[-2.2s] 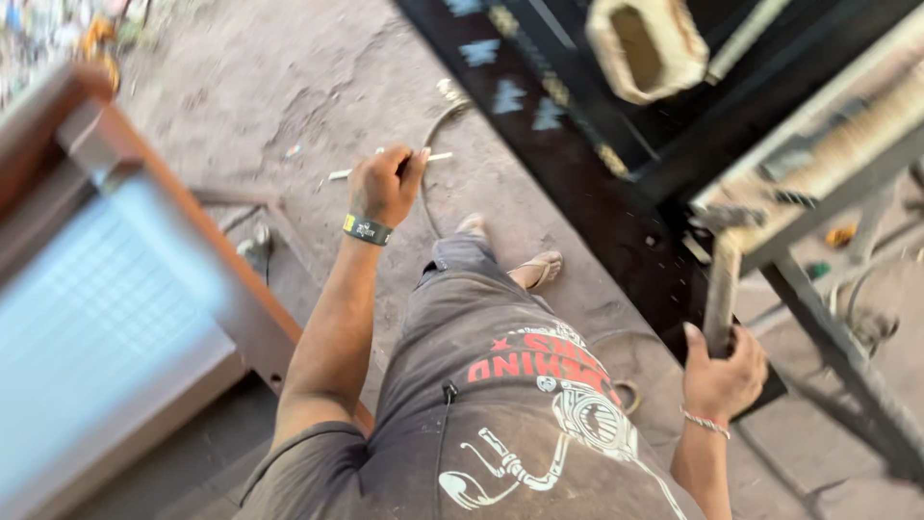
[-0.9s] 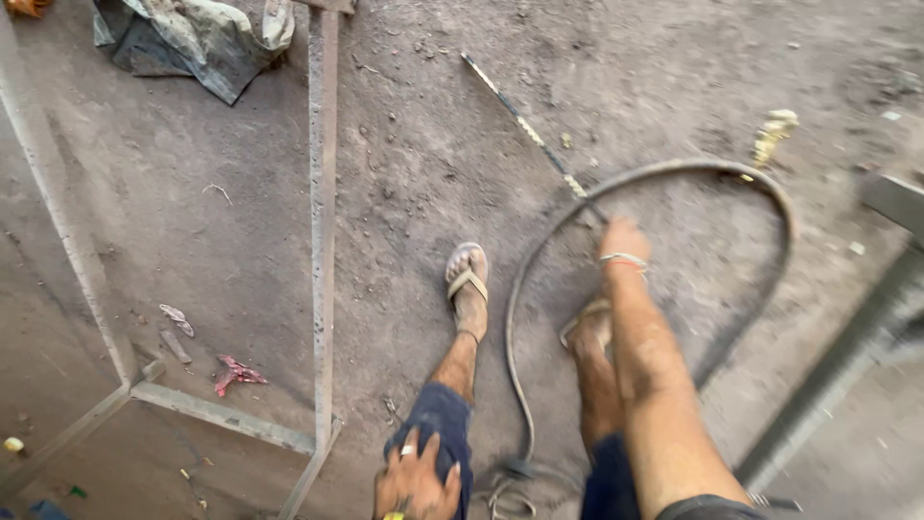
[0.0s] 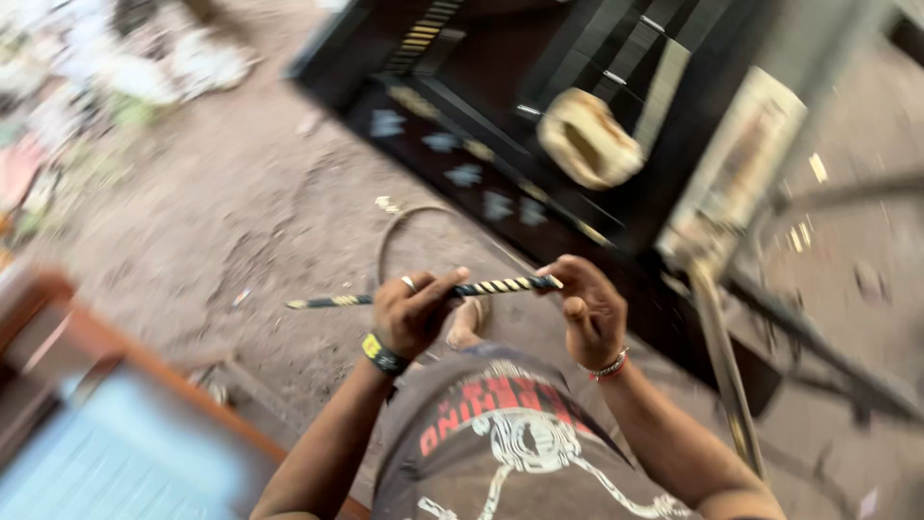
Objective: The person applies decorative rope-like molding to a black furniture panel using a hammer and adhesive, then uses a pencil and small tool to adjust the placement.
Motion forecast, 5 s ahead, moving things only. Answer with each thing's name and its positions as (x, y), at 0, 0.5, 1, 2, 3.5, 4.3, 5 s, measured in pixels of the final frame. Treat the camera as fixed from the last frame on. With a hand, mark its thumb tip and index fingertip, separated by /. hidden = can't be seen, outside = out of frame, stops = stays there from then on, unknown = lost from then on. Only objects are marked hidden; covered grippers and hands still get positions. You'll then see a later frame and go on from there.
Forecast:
long black-and-gold rope molding strip: (426, 293) (460, 200) (481, 198) (467, 155) (474, 187) (441, 178) (440, 189)
left hand: (461, 298)/(464, 271) (524, 231)/(535, 205) (509, 233)/(511, 212) (463, 169)/(465, 148) (476, 187)/(466, 174) (450, 188)/(445, 173) (443, 196)/(445, 185)
right hand: (566, 308)/(555, 273) (605, 257)/(620, 254) (587, 268)/(593, 260) (568, 242)/(595, 222) (583, 257)/(585, 249) (565, 275)/(581, 250) (555, 270)/(562, 262)

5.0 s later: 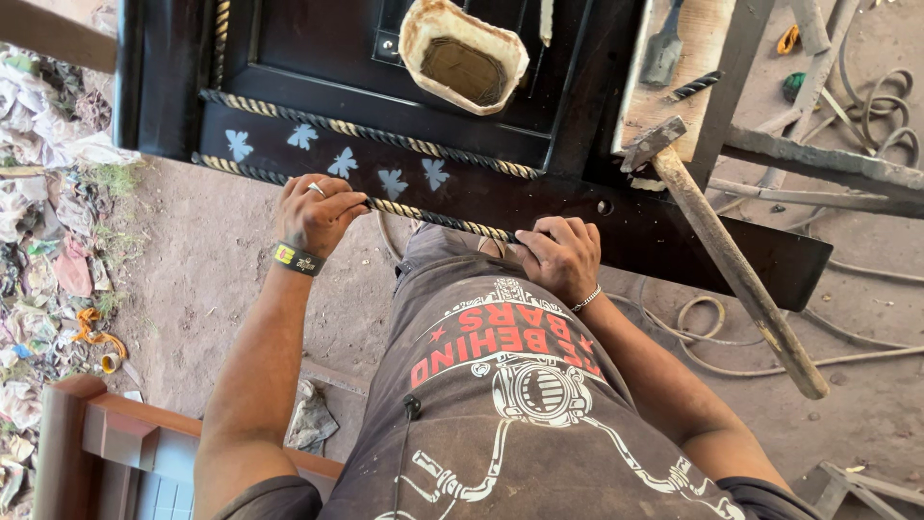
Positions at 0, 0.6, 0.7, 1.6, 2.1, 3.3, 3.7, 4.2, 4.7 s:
wooden-handled hammer: (733, 263) (733, 263) (733, 263) (733, 263) (733, 263) (733, 263) (733, 263) (733, 263) (876, 221)
long black-and-gold rope molding strip: (361, 199) (412, 200) (419, 209) (400, 198) stops
short black-and-gold rope molding strip with pale back: (546, 17) (546, 17) (546, 17) (546, 17) outside (528, 26) stops
left hand: (364, 210)/(360, 199) (290, 175)/(289, 162) (289, 175)/(290, 163) (236, 182)/(240, 155) (330, 247)/(324, 225) (471, 219)/(483, 214) (607, 383)/(622, 390) (692, 264)/(730, 234) (714, 190)/(740, 171)
right hand: (515, 247)/(519, 236) (566, 253)/(564, 244) (571, 261)/(574, 250) (559, 236)/(578, 217) (574, 25)/(594, 1) (623, 298)/(619, 287) (594, 412)/(591, 408) (548, 340)/(548, 338) (610, 339)/(607, 339)

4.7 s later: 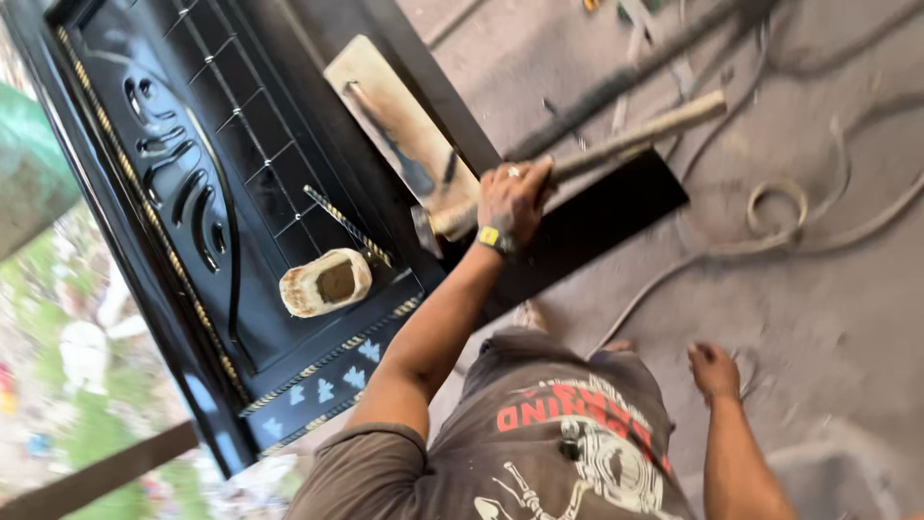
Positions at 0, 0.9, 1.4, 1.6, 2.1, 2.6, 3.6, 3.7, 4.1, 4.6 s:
wooden-handled hammer: (570, 166) (440, 81) hidden hidden hidden hidden (392, 147) stops
medium black-and-gold rope molding strip: (574, 120) (574, 120) (574, 120) (559, 109) (574, 143) (596, 257) (540, 176) (551, 200) (616, 219) (572, 255)
left hand: (551, 189)/(547, 161) (441, 146)/(404, 117) (476, 134)/(439, 117) (484, 136)/(450, 117) unknown
right hand: (682, 332)/(688, 330) (694, 189)/(698, 188) (625, 135)/(627, 136) (606, 126)/(606, 129) (625, 150)/(625, 153) (641, 252)/(636, 249) (642, 210)/(629, 209) (647, 220)/(631, 218) (643, 241)/(618, 218) (532, 281)/(525, 261)

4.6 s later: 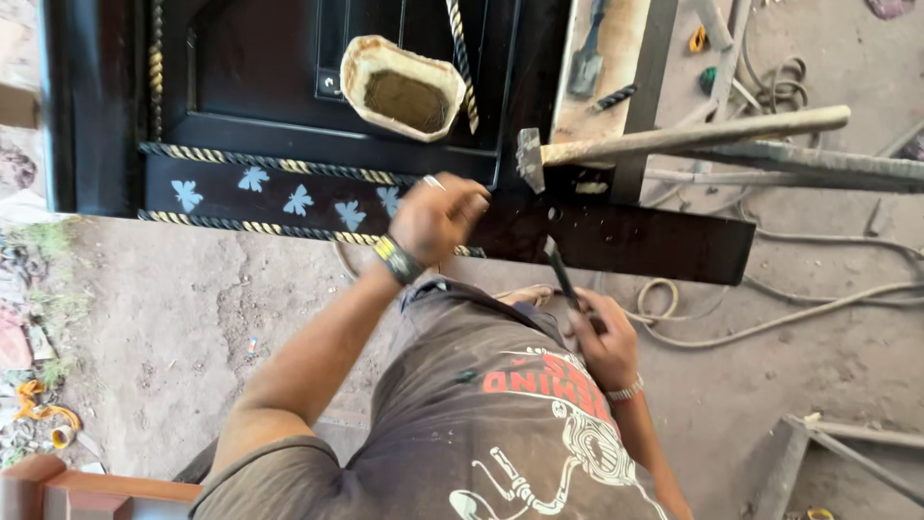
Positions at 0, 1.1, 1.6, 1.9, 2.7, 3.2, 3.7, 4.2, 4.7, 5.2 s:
medium black-and-gold rope molding strip: (575, 300) (472, 276) (473, 278) (472, 280) (468, 281) (473, 279) (488, 289) (505, 281) (577, 273) (675, 81)
left hand: (487, 207)/(488, 201) (477, 226)/(474, 194) (470, 256)/(477, 194) (453, 275)/(478, 191) (453, 273)/(491, 189) (458, 270)/(483, 183) (460, 265)/(486, 179) (460, 273)/(485, 185) (469, 267)/(481, 230) (482, 264)/(481, 253)
right hand: (574, 315)/(577, 293) (476, 278)/(490, 260) (478, 277)/(496, 260) (477, 277)/(496, 259) (473, 276)/(491, 264) (476, 276)/(492, 264) (487, 272)/(499, 264) (503, 288)/(515, 277) (568, 276)/(579, 265) (638, 83)/(638, 64)

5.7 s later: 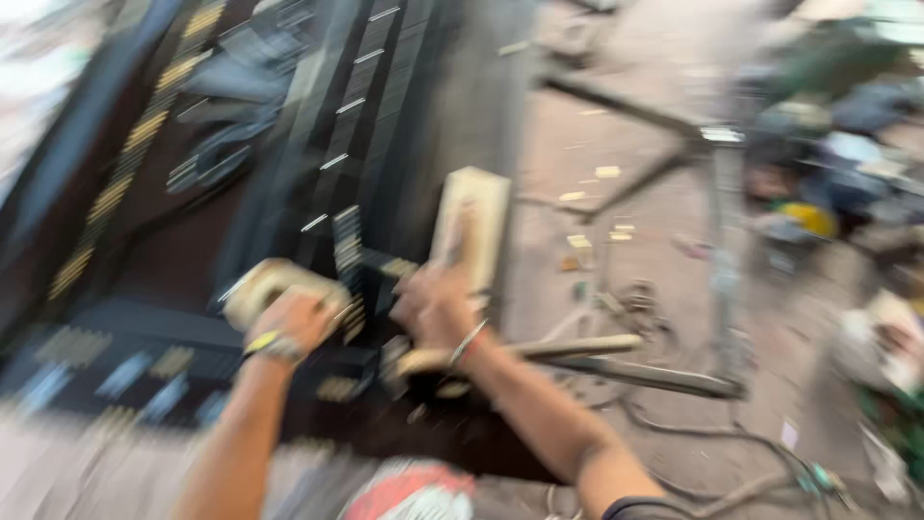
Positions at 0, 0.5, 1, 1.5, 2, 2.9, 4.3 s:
wooden-handled hammer: (513, 352) (514, 361) (514, 362) (513, 360) (528, 364) (271, 424) (249, 440)
long black-and-gold rope molding strip: (167, 427) (167, 427) (167, 427) (167, 427) (167, 427) (206, 394) (235, 387)
left hand: (328, 310)/(322, 311) (310, 318)/(307, 316) (312, 322)/(320, 318) (312, 319)/(317, 319) (212, 400)/(210, 390) (96, 383)/(94, 377) (127, 380)/(123, 374)
right hand: (407, 312)/(409, 304) (444, 384)/(445, 355) (444, 384)/(447, 359) (445, 384)/(448, 353) (465, 385)/(463, 361) outside/(239, 517) outside/(229, 517)

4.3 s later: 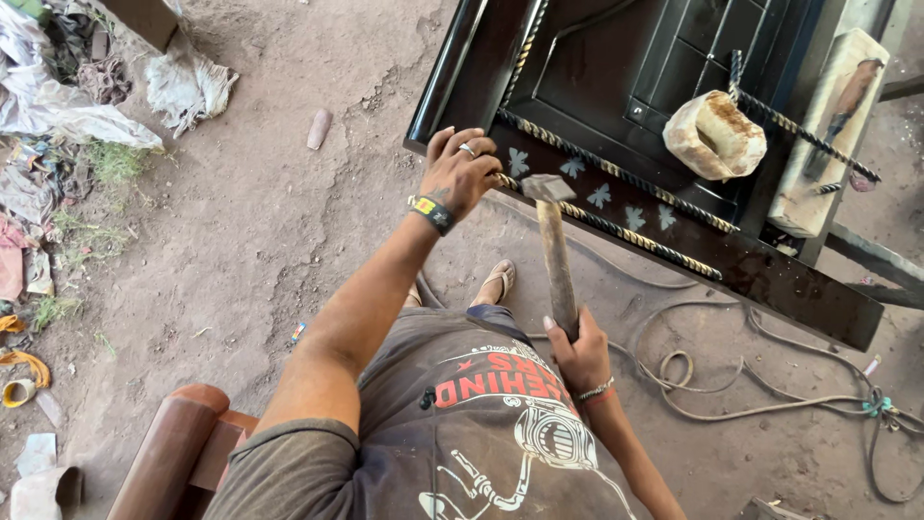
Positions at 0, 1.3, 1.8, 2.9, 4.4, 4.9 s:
wooden-handled hammer: (557, 267) (568, 277) (549, 271) (635, 339) (734, 337) (723, 321)
long black-and-gold rope molding strip: (595, 221) (594, 227) (595, 226) (579, 237) (560, 237) (560, 237)
cut white plastic nail container: (715, 136) (715, 136) (715, 136) (715, 136) (651, 148) (684, 173)
left hand: (498, 182)/(495, 175) (486, 182)/(488, 174) (487, 183)/(488, 176) (539, 225)/(544, 214) (646, 166)/(644, 157) (690, 159)/(695, 155)
right hand: (549, 321)/(558, 322) (554, 312)/(557, 311) (555, 314)/(557, 314) (604, 373)/(597, 381) (715, 360)/(698, 363) (699, 351)/(684, 355)

